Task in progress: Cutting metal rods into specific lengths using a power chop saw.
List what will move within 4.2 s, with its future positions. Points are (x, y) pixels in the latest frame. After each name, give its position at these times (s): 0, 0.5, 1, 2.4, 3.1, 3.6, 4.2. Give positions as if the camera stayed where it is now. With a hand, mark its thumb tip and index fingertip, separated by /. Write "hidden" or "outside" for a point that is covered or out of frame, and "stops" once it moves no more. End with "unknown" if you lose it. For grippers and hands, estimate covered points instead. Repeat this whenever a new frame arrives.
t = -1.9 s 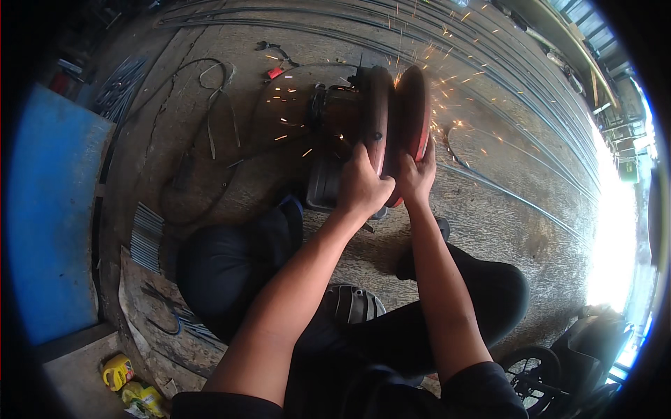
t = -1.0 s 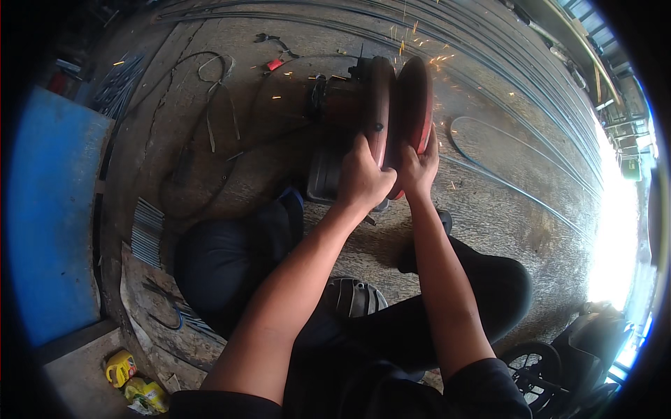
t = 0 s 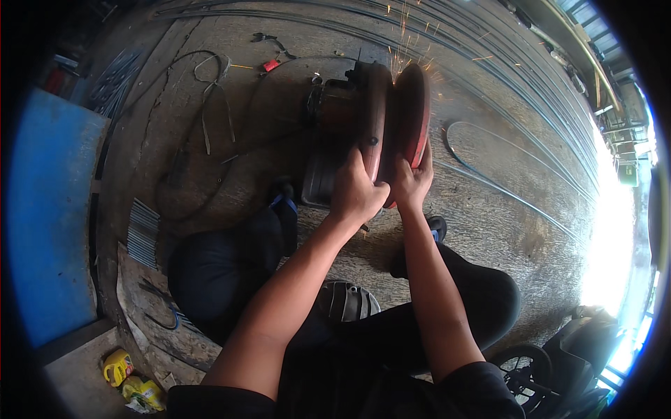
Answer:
red chop saw head with handle and blade guard: (390, 116) (389, 119) (391, 120) (394, 124) (394, 130) stops
left hand: (378, 178)/(366, 149) (378, 181)/(364, 147) (379, 180)/(365, 151) (381, 181)/(367, 159) stops
right hand: (402, 157)/(424, 132) (402, 158)/(424, 132) (402, 156)/(425, 132) (402, 156)/(423, 134) (401, 156)/(425, 137) (402, 157)/(411, 143) (401, 155)/(411, 142)

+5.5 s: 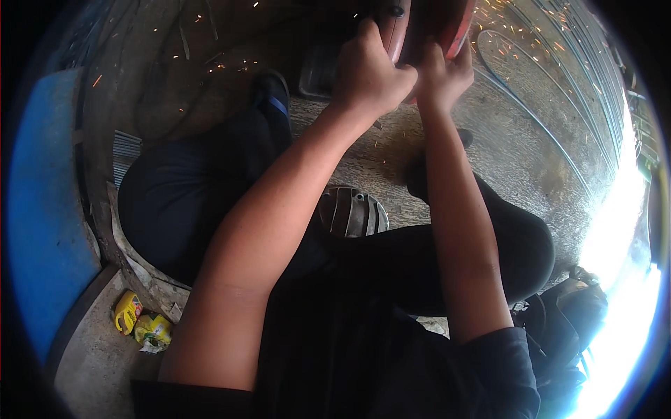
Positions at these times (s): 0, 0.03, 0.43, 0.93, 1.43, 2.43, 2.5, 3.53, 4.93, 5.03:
red chop saw head with handle and blade guard: (419, 15) (419, 15) (419, 16) (418, 16) (417, 18) outside outside outside outside outside
metal vise crank handle: (376, 125) (376, 125) (376, 125) (376, 125) (376, 125) (376, 125) (376, 125) (366, 118) (361, 121) (360, 121)
left hand: (399, 60)/(382, 38) (400, 60)/(383, 37) (400, 62)/(382, 38) (404, 65)/(383, 40) (400, 68)/(377, 44) outside outside outside outside outside
right hand: (433, 39)/(445, 30) (433, 39)/(445, 30) (432, 39)/(447, 29) (432, 41)/(447, 32) (430, 42)/(446, 32) (386, 133)/(377, 138) (369, 130)/(360, 135) (310, 153)/(314, 132) (327, 135)/(335, 123) (349, 129)/(349, 127)

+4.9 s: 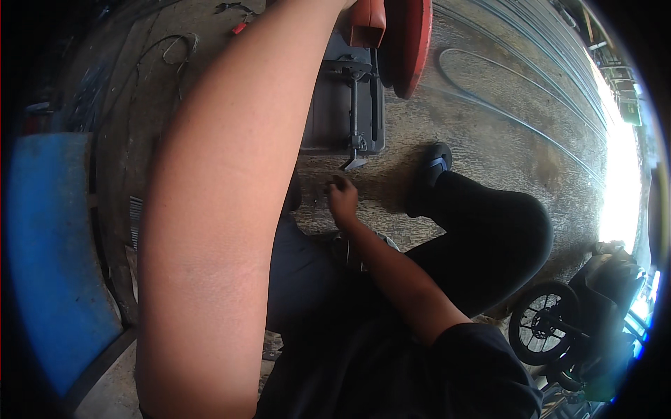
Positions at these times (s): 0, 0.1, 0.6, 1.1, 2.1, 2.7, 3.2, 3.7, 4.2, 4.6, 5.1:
red chop saw head with handle and blade guard: (390, 23) (390, 22) (386, 20) outside outside outside outside outside outside outside (395, 7)
straight steel rod: (342, 62) (342, 62) (342, 62) (283, 76) (147, 59) outside outside outside (496, 41) (441, 122) (383, 135)
left hand: outside outside outside (287, 86)/(282, 94) (126, 41)/(127, 49) outside outside (444, 14)/outside (459, 131)/(457, 136) (373, 61)/(380, 41) outside
right hand: (328, 184)/(334, 172) (347, 175)/(347, 173) (337, 176)/(330, 182) (328, 106)/(319, 109) (229, 92)/(218, 90) (360, 28)/(366, 33) (406, 19)/(387, 8) outside (532, 51)/(509, 34) (452, 118)/(432, 116) (393, 121)/(379, 128)

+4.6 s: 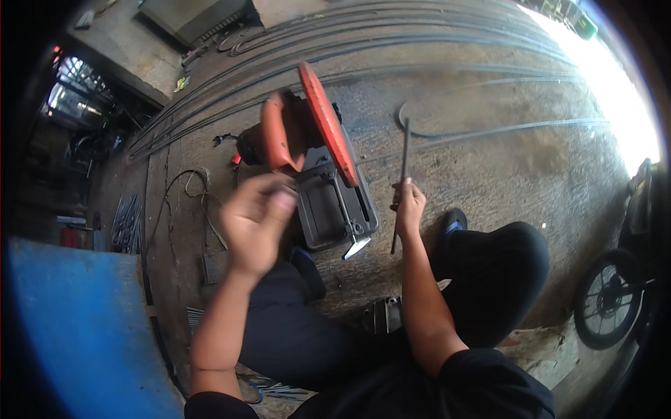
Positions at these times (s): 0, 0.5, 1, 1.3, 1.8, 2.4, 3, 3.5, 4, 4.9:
straight steel rod: (403, 185) (372, 215) (362, 216) (361, 212) (359, 214) (360, 215) (373, 215) (378, 217) (374, 217) (368, 213)
left hand: (283, 199)/(285, 182) (288, 117)/(275, 114) (277, 118)/(269, 113) (273, 113)/(268, 111) (273, 110)/(268, 110) (276, 110)/(272, 109) (275, 109)/(270, 111) (274, 108)/(271, 111) (275, 104)/(272, 103) (275, 109)/(270, 110)
right hand: (408, 178)/(393, 185) (375, 199)/(367, 209) (368, 198)/(361, 211) (366, 197)/(362, 213) (362, 199)/(358, 215) (360, 200)/(357, 216) (366, 195)/(369, 193) (369, 195)/(370, 193) (368, 196)/(369, 193) (368, 192)/(362, 206)

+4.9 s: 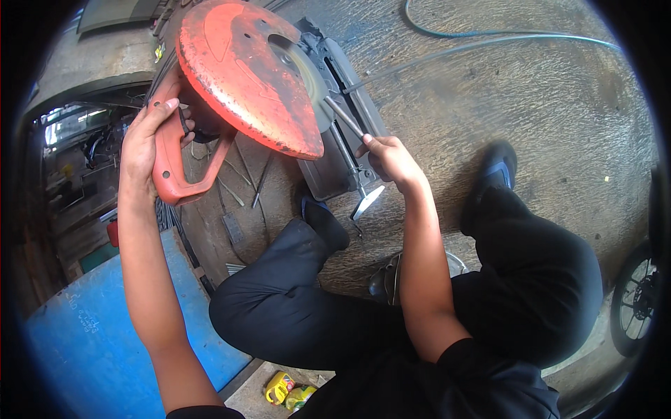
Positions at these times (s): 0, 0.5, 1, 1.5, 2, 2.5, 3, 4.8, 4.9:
straight steel rod: (379, 153) (365, 157) (368, 158) (370, 157) (371, 155) (377, 147) (375, 154) stops
right hand: (366, 135)/(360, 154) (353, 141)/(349, 157) (353, 145)/(359, 157) (355, 147)/(359, 152) (355, 148)/(361, 148) (369, 136)/(363, 148) (360, 145)/(363, 147) (356, 141)/(361, 152) (356, 141)/(362, 151)

